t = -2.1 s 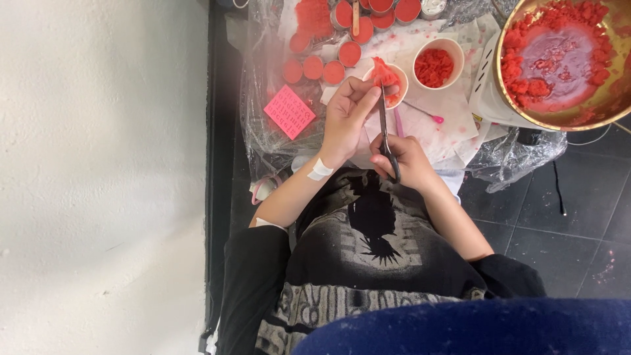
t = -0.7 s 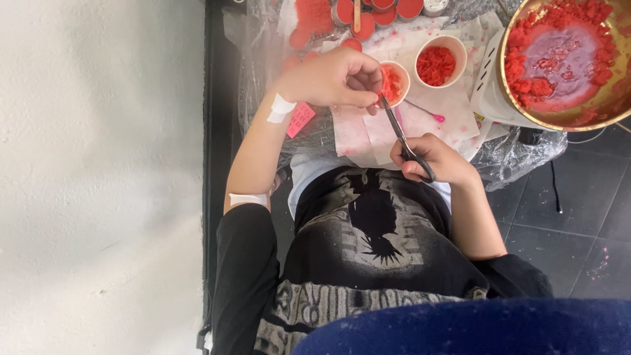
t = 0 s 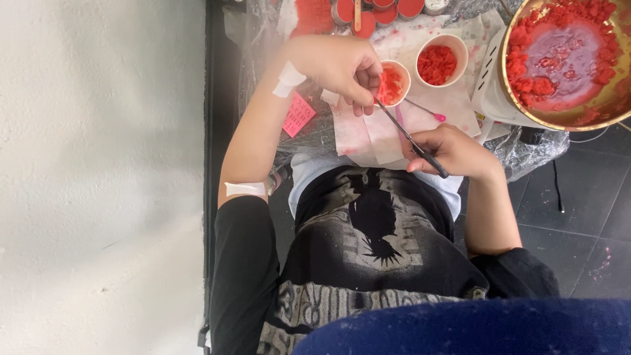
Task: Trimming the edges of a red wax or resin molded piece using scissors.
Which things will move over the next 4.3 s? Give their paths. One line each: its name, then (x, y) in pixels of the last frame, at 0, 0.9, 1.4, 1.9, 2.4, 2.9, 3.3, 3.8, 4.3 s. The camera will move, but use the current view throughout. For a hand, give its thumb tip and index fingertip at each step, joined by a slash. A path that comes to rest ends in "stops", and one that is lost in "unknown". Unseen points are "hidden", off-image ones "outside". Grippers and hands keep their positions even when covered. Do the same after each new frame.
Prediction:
black-handled scissors: (411, 141) (381, 137) (386, 138) (402, 127) (416, 109) (446, 100) (455, 92) (465, 88) (467, 90)
red molded wax sheet: hidden (350, 100) (350, 100) (354, 95) (366, 107) (388, 113) (399, 101) (410, 93) (411, 97)
small red wax letter: (376, 100) (363, 56) hidden hidden hidden hidden hidden hidden hidden
left hand: (366, 103)/(367, 104) (357, 62)/(354, 55) (412, 48)/(418, 40) (362, 114)/(357, 96) (345, 112)/(341, 102) (366, 114)/(367, 112) (371, 102)/(372, 95) (364, 115)/(364, 107) (374, 86)/(373, 78)
right hand: (407, 173)/(418, 161) (372, 162)/(384, 152) (373, 157)/(388, 149) (387, 157)/(393, 144) (380, 126)/(394, 108) (395, 117)/(414, 101) (404, 107)/(427, 92) (416, 97)/(438, 83) (416, 100)/(438, 87)

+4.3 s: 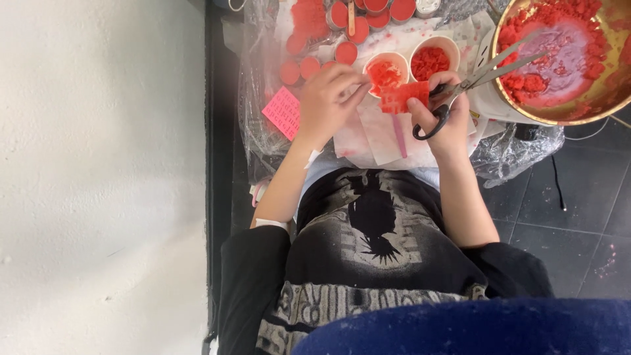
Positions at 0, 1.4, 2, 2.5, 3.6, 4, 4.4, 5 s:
black-handled scissors: (457, 89) (381, 122) (381, 121) (383, 119) (383, 122) (382, 127) stops
red molded wax sheet: (404, 98) (364, 80) (364, 83) (365, 83) (354, 60) (351, 57) (355, 60) (357, 64)
left hand: (367, 88)/(366, 80) (369, 86)/(368, 71) (371, 87)/(366, 73) (373, 91)/(368, 78) (357, 74)/(356, 57) (360, 77)/(354, 47) (361, 78)/(356, 46) (362, 81)/(361, 56)
right hand: (409, 101)/(430, 87) (367, 151)/(363, 138) (365, 147)/(371, 142) (367, 145)/(375, 144) (373, 150)/(379, 149) (370, 153)/(383, 152) stops

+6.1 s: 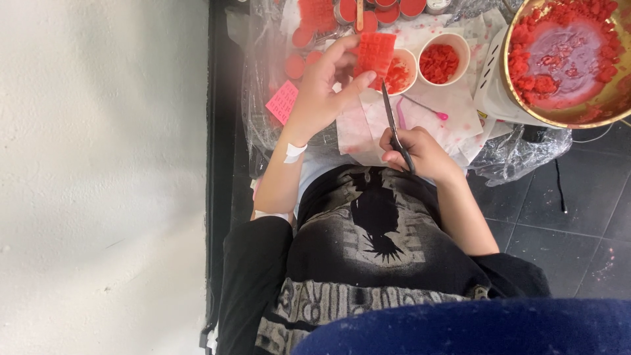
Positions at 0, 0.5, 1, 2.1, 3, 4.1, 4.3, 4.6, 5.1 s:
black-handled scissors: (392, 129) (395, 135) (396, 136) (403, 132) (402, 128) (370, 144) (371, 144) (383, 129) (401, 118)
red molded wax sheet: (374, 58) (386, 74) (389, 79) (395, 78) (397, 75) (328, 92) stops
left hand: (372, 78)/(365, 39) (376, 82)/(379, 58) (379, 85)/(388, 61) (387, 51)/(403, 22) (376, 84)/(381, 77) (420, 57)/(413, 48) (429, 59)/(427, 56) (350, 86)/(349, 75) (362, 115)/(359, 111)
right hand: (381, 157)/(395, 156) (391, 164)/(400, 161) (392, 167)/(402, 162) (401, 163)/(408, 162) (394, 162)/(404, 153) (352, 152)/(365, 152) (352, 151)/(364, 151) (373, 152)/(381, 153) (389, 142)/(396, 147)

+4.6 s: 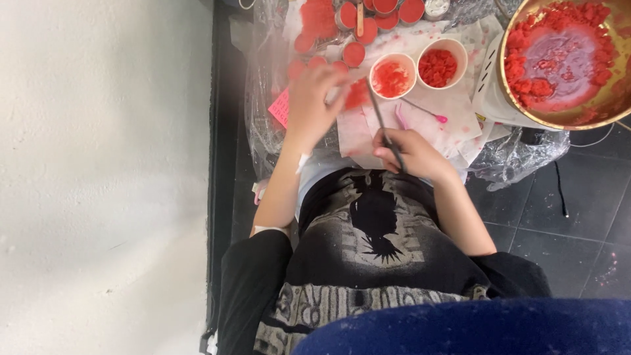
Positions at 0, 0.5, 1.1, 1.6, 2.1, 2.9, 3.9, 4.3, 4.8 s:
black-handled scissors: (384, 130) (401, 120) (404, 122) (413, 121) (409, 124) (443, 93) (440, 77) (441, 77) (398, 137)
red molded wax sheet: (355, 95) (355, 95) (356, 95) (356, 96) (354, 97) (378, 103) (348, 83) (355, 79) (365, 60)
left hand: (350, 88)/(349, 78) (363, 117)/(360, 113) (392, 83)/(383, 76) (368, 110)/(355, 82) (355, 104)/(355, 94) (365, 119)/(361, 72) (346, 85)/(348, 65) (355, 84)/(354, 60) (360, 67)/(359, 26)
right hand: (373, 153)/(381, 154) (389, 143)/(396, 148) (405, 140)/(395, 154) (447, 127)/(406, 149) (394, 131)/(393, 136) (393, 105)/(422, 94) (401, 89)/(420, 83) (395, 91)/(418, 78) (390, 166)/(399, 164)

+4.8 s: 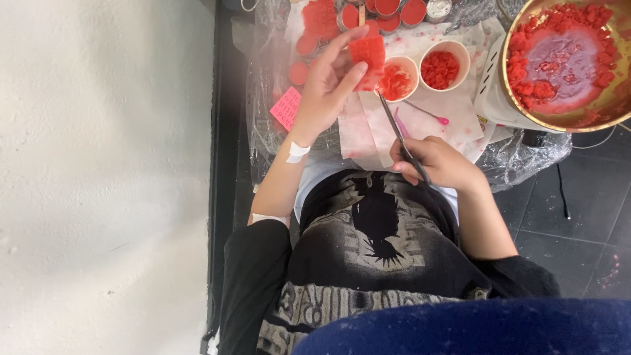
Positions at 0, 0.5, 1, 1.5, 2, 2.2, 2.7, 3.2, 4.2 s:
black-handled scissors: (400, 139) (396, 140) (396, 142) (397, 148) (398, 145) (429, 121) (441, 97) (447, 95) (387, 140)
red molded wax sheet: (368, 62) (370, 65) (376, 69) (392, 90) (392, 80) (367, 58) (362, 80) (351, 72) (354, 68)
left hand: (362, 69)/(362, 28) (368, 73)/(366, 41) (373, 77)/(372, 37) (383, 101)/(401, 64) (384, 89)/(393, 55) (374, 77)/(370, 38) (369, 95)/(361, 61) (365, 103)/(356, 80) (367, 107)/(368, 103)
right hand: (393, 168)/(401, 165) (385, 163)/(398, 164) (388, 169)/(400, 167) (393, 179)/(405, 173) (397, 180)/(407, 173) (394, 158)/(413, 145) (382, 112)/(412, 101) (388, 107)/(417, 97) (381, 175)/(390, 163)

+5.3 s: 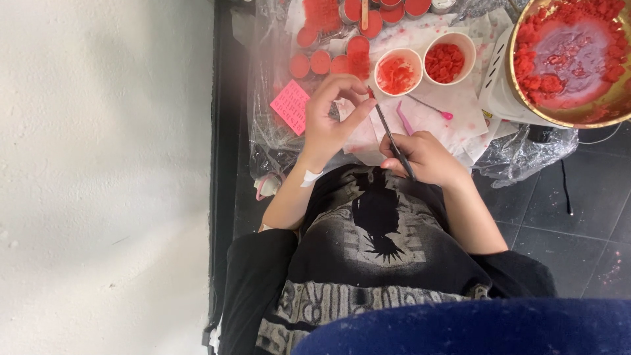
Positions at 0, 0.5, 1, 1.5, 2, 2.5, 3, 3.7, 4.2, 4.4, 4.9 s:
black-handled scissors: (390, 140) (391, 137) (399, 128) (408, 127) (408, 124) (413, 124) (422, 124) (413, 130) (411, 129) (406, 130) (401, 127)
red molded wax sheet: (351, 66) (351, 66) (351, 66) (351, 66) (351, 66) (351, 66) (351, 66) (357, 78) (350, 74) (376, 64) (392, 67)
small red wax letter: (371, 93) (369, 89) (382, 77) hidden hidden hidden hidden hidden hidden hidden hidden
left hand: (372, 104)/(364, 92) (367, 98)/(363, 86) (375, 84)/(374, 73) (446, 56)/(445, 48) (397, 86)/(405, 67) (396, 70)/(391, 67) (349, 73)/(349, 56) (356, 76)/(350, 64) (343, 69)/(333, 57) (368, 71)/(360, 46) (377, 71)/(368, 48)
right hand: (381, 165)/(394, 158) (385, 167)/(396, 159) (387, 155)/(400, 152) (397, 137)/(399, 148) (411, 145)/(407, 155) (413, 144)/(412, 155) (417, 138)/(408, 149) (418, 146)/(393, 155) (414, 145)/(393, 154) (408, 155)/(392, 157) (396, 150)/(387, 153)

